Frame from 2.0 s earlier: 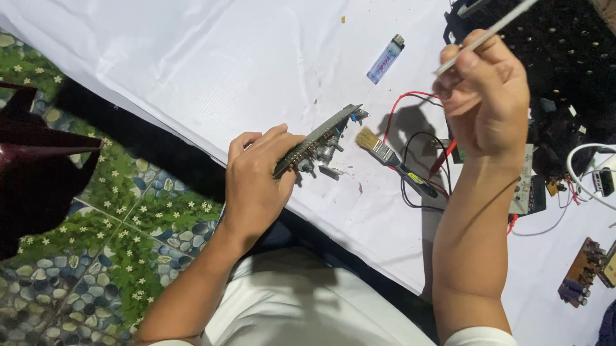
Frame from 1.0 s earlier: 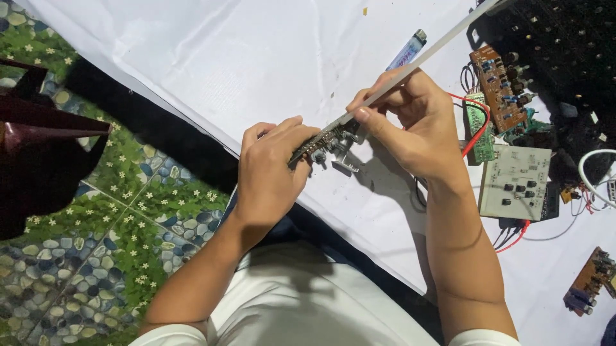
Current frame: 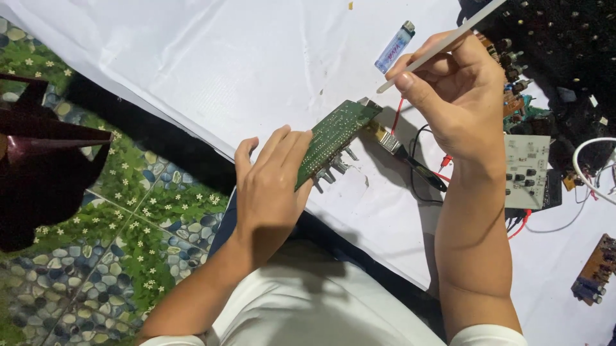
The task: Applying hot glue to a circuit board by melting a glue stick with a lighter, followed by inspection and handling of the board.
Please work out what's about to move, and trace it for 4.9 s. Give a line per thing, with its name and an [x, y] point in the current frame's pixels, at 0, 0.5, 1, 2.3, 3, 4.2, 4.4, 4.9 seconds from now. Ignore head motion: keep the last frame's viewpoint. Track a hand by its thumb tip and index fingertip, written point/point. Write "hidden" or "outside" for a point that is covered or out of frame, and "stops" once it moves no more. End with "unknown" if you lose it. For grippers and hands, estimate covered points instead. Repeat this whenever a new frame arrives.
green circuit board with knobs: [334, 140] [329, 116] stops
translucent hot glue stick: [443, 44] [429, 52] [397, 54] [206, 139] [218, 138] [263, 125] [268, 125] [269, 118]
blue disposable lighter: [395, 46] [395, 46] [395, 46] [395, 46] [429, 36] [374, 140] [370, 140] [365, 136]
left hand: [308, 183]/[308, 132] [305, 207]/[284, 150] [268, 135]/[254, 102] [208, 104]/[229, 134] [221, 107]/[241, 133] [267, 90]/[285, 124] [271, 91]/[289, 124] [276, 86]/[292, 118]
right hand: [400, 82]/[419, 55] [394, 86]/[414, 57] [377, 102]/[387, 82] [435, 37]/[447, 25] [428, 38]/[427, 19] [380, 122]/[377, 158] [380, 120]/[373, 157] [379, 115]/[368, 152]

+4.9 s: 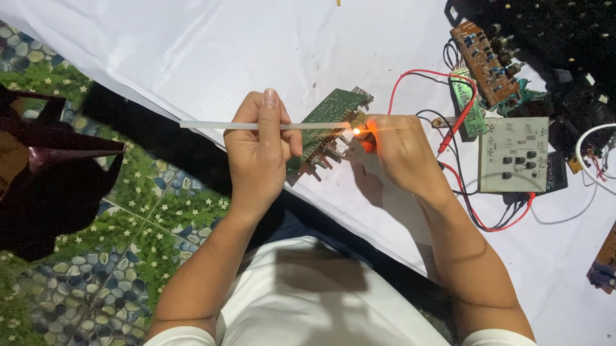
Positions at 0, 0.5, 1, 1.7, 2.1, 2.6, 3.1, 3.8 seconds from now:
translucent hot glue stick: [266, 126] [269, 134] [269, 132] [276, 142] [275, 146] [270, 143] [271, 147] [275, 146]
blue disposable lighter: [366, 137] [365, 131] [364, 125] [361, 122] stops
left hand: [269, 95]/[289, 124] [277, 102]/[293, 130] [274, 101]/[291, 129] [276, 112]/[292, 136] [277, 115]/[295, 138] [274, 112]/[291, 135] [278, 115]/[292, 137] [281, 116]/[295, 138]
right hand: [376, 116]/[369, 153] [371, 107]/[367, 145] [368, 106]/[371, 145] [364, 105]/[367, 135] [365, 108]/[370, 142] [363, 107]/[368, 143] stops

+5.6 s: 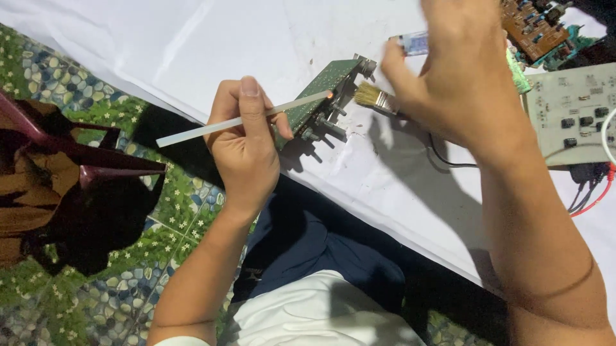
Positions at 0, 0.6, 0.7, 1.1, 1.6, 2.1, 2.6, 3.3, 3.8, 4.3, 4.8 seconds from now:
translucent hot glue stick: [244, 119] [260, 118] [264, 113] [329, 58] [375, 33] [373, 34] [373, 26] outside outside stops
blue disposable lighter: [412, 44] [346, 45] stops
left hand: [255, 88]/[269, 110] [278, 88]/[295, 99] [282, 86]/[300, 96] [326, 139]/[243, 76] [289, 163]/[262, 98] [293, 138]/[281, 100] [287, 131]/[292, 115] [281, 128]/[287, 130] stops
right hand: [377, 55]/[376, 7] [314, 113]/[306, 104] [321, 114]/[311, 106] [345, 88]/[340, 76] [380, 22]/[387, 4] [386, 16]/[377, 17] [389, 2]/[384, 4] [359, 3]/outside [347, 15]/[355, 2] [342, 19]/[351, 4] [341, 17]/outside

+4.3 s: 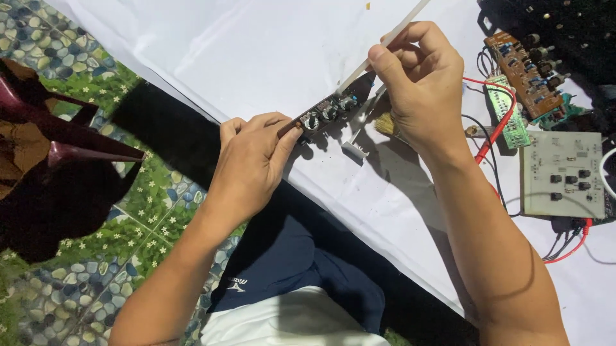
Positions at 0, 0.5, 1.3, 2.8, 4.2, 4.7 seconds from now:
green circuit board with knobs: [331, 108] [333, 106] [329, 106] [320, 100] [313, 99] [313, 99]
translucent hot glue stick: [390, 37] [392, 38] [396, 37] [402, 53] outside outside
left hand: [299, 135]/[298, 139] [297, 134]/[297, 140] [296, 132]/[293, 150] [296, 127]/[292, 147] [296, 121]/[294, 144] [296, 118]/[302, 138]
right hand: [374, 56]/[384, 46] [375, 54]/[391, 42] [378, 53]/[397, 38] [372, 70]/[380, 51] outside outside

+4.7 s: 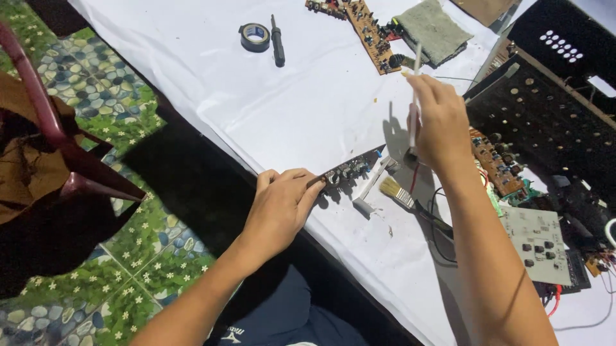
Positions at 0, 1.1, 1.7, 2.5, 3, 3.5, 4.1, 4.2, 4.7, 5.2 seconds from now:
green circuit board with knobs: [348, 170] [348, 171] [349, 169] [351, 170] [347, 172] [346, 172] [349, 174] [348, 174] [354, 179] [356, 181]
left hand: [322, 182]/[318, 200] [324, 182]/[323, 194] [324, 182]/[323, 192] [324, 181]/[322, 195] [324, 181]/[322, 194] [324, 182]/[323, 191] [324, 185]/[323, 189] [323, 187]/[323, 188] [325, 199]/[327, 185] [327, 200]/[329, 190]
right hand: [414, 103]/[408, 76] [373, 174]/[370, 165] [373, 173]/[369, 168] [372, 174]/[368, 167] [372, 173]/[369, 162] [371, 173]/[368, 144] [372, 176]/[369, 146] [370, 177]/[369, 148] [373, 189]/[376, 159] [372, 188]/[377, 161]

